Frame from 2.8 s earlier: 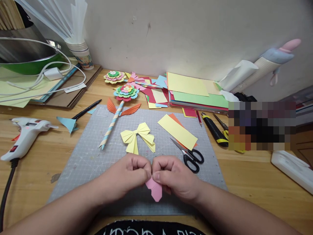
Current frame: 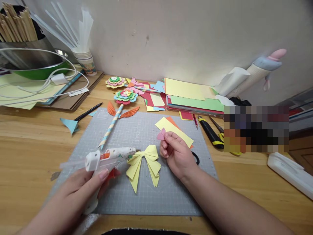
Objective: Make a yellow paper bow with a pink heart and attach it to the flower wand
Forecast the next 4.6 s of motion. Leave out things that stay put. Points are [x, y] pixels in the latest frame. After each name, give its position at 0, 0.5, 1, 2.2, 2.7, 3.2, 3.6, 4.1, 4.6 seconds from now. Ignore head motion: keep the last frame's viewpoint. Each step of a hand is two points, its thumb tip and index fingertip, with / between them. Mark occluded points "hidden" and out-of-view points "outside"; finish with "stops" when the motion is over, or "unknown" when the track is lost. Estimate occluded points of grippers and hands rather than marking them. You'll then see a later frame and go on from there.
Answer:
white hot glue gun: [108, 163] [115, 163] [116, 163] [113, 165] [114, 167] [115, 164] [111, 164] [79, 149] [44, 132]
left hand: [110, 169]/[106, 189] [116, 169]/[111, 190] [116, 169]/[111, 190] [113, 173]/[111, 190] [113, 176]/[118, 178] [112, 174]/[106, 188] [112, 162]/[116, 185] unknown

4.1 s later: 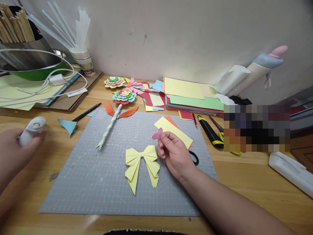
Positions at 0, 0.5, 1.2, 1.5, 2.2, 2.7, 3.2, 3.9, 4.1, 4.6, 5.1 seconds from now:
pink paper heart: [157, 134] [156, 134] [166, 129] [155, 146] [148, 153] [150, 163] [152, 166] [153, 167] [154, 167] [154, 166] [153, 163]
yellow paper bow: [142, 163] [142, 163] [143, 157] [140, 133] [142, 148] [149, 155] [152, 153] stops
white hot glue gun: [75, 150] [41, 134] stops
right hand: [161, 134]/[163, 141] [159, 136]/[160, 139] [169, 130]/[170, 132] [158, 147]/[158, 149] [149, 152]/[149, 155] [151, 158]/[150, 160] [150, 161]/[150, 159] [150, 159]/[149, 156] [150, 160]/[150, 158] [151, 158]/[150, 158] [150, 155]/[150, 156]

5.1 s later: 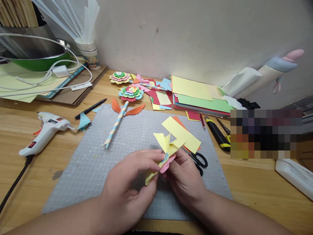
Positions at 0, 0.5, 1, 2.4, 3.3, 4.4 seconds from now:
pink paper heart: [167, 164] [149, 143] [155, 153] [156, 154] [156, 154] [162, 164]
yellow paper bow: [166, 153] [150, 151] [156, 164] [157, 163] [157, 163] [163, 160]
left hand: [153, 176]/[163, 171] [146, 144]/[142, 142] [152, 158]/[157, 142] [152, 158]/[157, 151] [153, 159]/[158, 151] [155, 161]/[158, 158]
right hand: [164, 156]/[162, 157] [180, 144]/[179, 140] [162, 151]/[159, 153] [163, 152]/[156, 144] [163, 153]/[156, 144] [166, 166]/[164, 164]

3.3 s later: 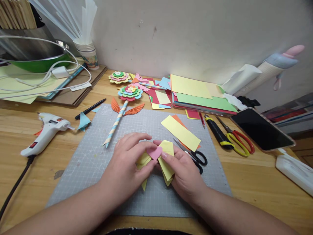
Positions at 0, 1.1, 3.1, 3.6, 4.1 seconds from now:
pink paper heart: [156, 153] [161, 162] [165, 200] [164, 197] [155, 158]
yellow paper bow: [156, 161] [161, 158] [165, 186] [165, 184] [155, 162]
left hand: [152, 157]/[157, 149] [154, 159]/[157, 156] [151, 190]/[161, 194] unknown
right hand: [162, 151]/[155, 143] [164, 164]/[163, 162] [164, 198]/[168, 194] [169, 192]/[169, 187] [164, 166]/[160, 169]

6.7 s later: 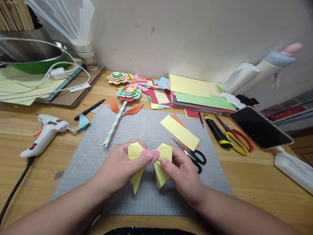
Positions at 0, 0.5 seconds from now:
pink paper heart: [152, 156] [157, 186]
yellow paper bow: [150, 163] [156, 173]
left hand: [157, 152]/[147, 161] [156, 176]/[160, 164]
right hand: [160, 159]/[156, 161] [169, 174]/[168, 175]

